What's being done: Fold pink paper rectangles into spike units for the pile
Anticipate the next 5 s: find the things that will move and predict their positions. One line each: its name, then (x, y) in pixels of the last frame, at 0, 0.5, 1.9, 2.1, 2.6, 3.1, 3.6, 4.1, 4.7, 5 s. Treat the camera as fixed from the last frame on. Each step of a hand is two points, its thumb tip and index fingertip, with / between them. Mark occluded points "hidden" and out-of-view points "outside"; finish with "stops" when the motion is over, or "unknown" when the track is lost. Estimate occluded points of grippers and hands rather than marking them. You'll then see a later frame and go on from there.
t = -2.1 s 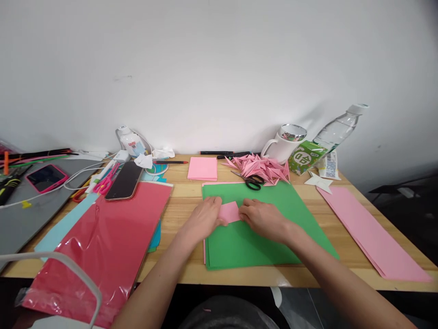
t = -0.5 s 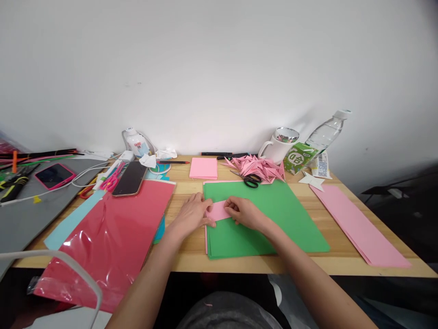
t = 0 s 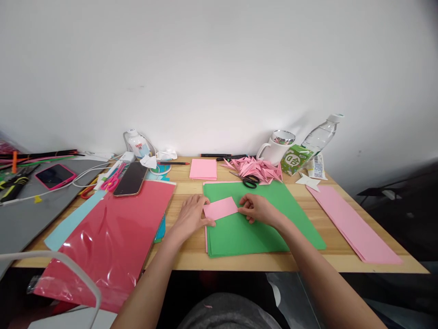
small pink paper square: (220, 209) (214, 206) (214, 201) (216, 202) (210, 199) (209, 201) (219, 211) (217, 210) (216, 212) (217, 214)
left hand: (213, 224)/(210, 208) (213, 217)/(214, 208) (220, 214)/(213, 193) (223, 220)/(214, 193) (203, 198)/(208, 197) (206, 200)/(207, 194) (214, 210)/(214, 193) (210, 241)/(215, 230) (233, 270)/(226, 236) (235, 271)/(226, 238)
right hand: (238, 211)/(241, 208) (226, 199)/(228, 196) (225, 198)/(223, 185) (222, 201)/(220, 184) (224, 198)/(227, 187) (223, 208)/(213, 210) (225, 233)/(222, 235) (224, 222)/(232, 228) (223, 221)/(230, 226) (224, 220)/(229, 225)

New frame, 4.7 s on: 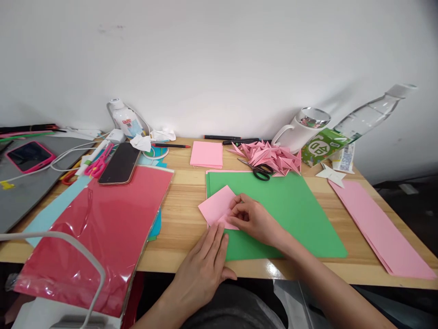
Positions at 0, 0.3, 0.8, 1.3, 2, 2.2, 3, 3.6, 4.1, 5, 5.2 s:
small pink paper square: (220, 208) (220, 210) (222, 211) (222, 209) (223, 184) (223, 183) (222, 182) (222, 183) (222, 183) (226, 186) (229, 187)
left hand: (237, 277)/(230, 238) (240, 278)/(231, 239) (241, 278)/(231, 240) (243, 281)/(232, 236) (234, 224)/(227, 201) (234, 222)/(228, 202) (232, 222)/(229, 201) (230, 222)/(228, 202) (232, 220)/(226, 205) (235, 223)/(229, 202) (233, 224)/(229, 205)
right hand: (228, 219)/(235, 226) (229, 218)/(234, 224) (229, 218)/(235, 223) (232, 220)/(231, 217) (233, 202)/(229, 198) (233, 200)/(234, 199) (234, 198)/(237, 200) (232, 200)/(235, 202) (230, 200)/(231, 203) (250, 184)/(243, 183) (250, 185)/(243, 182)

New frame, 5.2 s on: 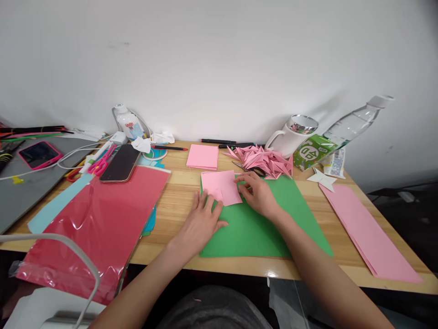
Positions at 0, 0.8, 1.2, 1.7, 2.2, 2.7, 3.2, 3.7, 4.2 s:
left hand: (224, 223)/(221, 205) (217, 199)/(219, 199) (216, 199)/(219, 201) (216, 197)/(218, 202) (219, 198)/(221, 198) (215, 197)/(220, 198) (217, 199)/(222, 198) stops
right hand: (242, 187)/(235, 184) (227, 208)/(228, 208) (225, 199)/(229, 201) (227, 195)/(228, 199) (226, 196)/(227, 196) (227, 199)/(223, 198) (227, 199)/(222, 198) (228, 199)/(227, 200) (225, 200)/(225, 201)

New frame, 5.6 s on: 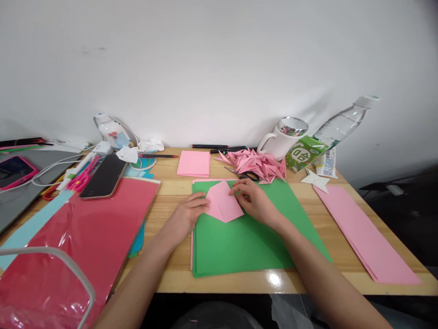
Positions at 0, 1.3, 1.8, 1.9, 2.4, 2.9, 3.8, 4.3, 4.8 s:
small pink paper square: (223, 202) (216, 205) stops
left hand: (204, 210)/(215, 212) (207, 213)/(213, 203) (209, 214)/(217, 206) (208, 213)/(217, 205) (212, 218)/(216, 204) (211, 214)/(217, 205) (214, 220)/(217, 208) stops
right hand: (239, 195)/(230, 196) (221, 222)/(220, 225) (219, 211)/(223, 210) (218, 211)/(223, 211) (219, 208)/(224, 209) stops

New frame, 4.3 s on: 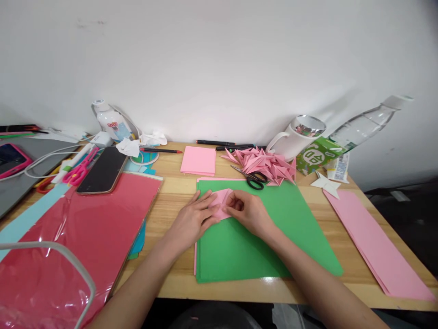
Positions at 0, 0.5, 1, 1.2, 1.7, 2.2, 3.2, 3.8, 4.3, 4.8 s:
left hand: (218, 219)/(222, 211) (220, 218)/(224, 213) (216, 214)/(223, 208) (216, 216)/(223, 206) (218, 227)/(225, 209) (217, 230)/(222, 210) (217, 216)/(220, 214) stops
right hand: (225, 208)/(229, 209) (225, 209)/(227, 209) (223, 216)/(225, 216) (224, 216)/(225, 216) (224, 216)/(224, 214) (224, 216)/(224, 215) (220, 217)/(225, 215) (221, 217)/(224, 214) (223, 215)/(224, 214) (235, 212)/(236, 213)

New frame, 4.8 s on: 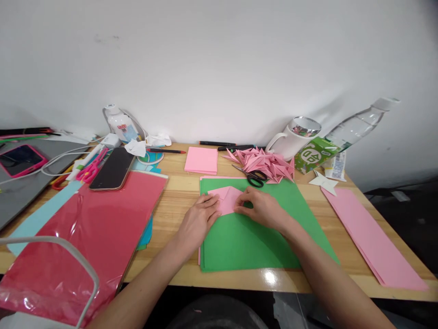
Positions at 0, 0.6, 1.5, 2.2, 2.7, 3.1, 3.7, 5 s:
small pink paper square: (225, 200) (225, 201) (224, 203) (224, 209) (221, 207) stops
left hand: (221, 212)/(225, 205) (220, 211)/(226, 207) (217, 205)/(217, 204) (219, 215)/(224, 204) (217, 218)/(224, 213) (223, 224)/(224, 203) (223, 225)/(222, 209) (222, 222)/(223, 215)
right hand: (236, 208)/(237, 209) (239, 208)/(243, 210) (240, 206)/(233, 206) (233, 228)/(235, 229) (225, 211)/(229, 211) (224, 211)/(229, 211) (223, 212)/(228, 209) (225, 216)/(225, 211)

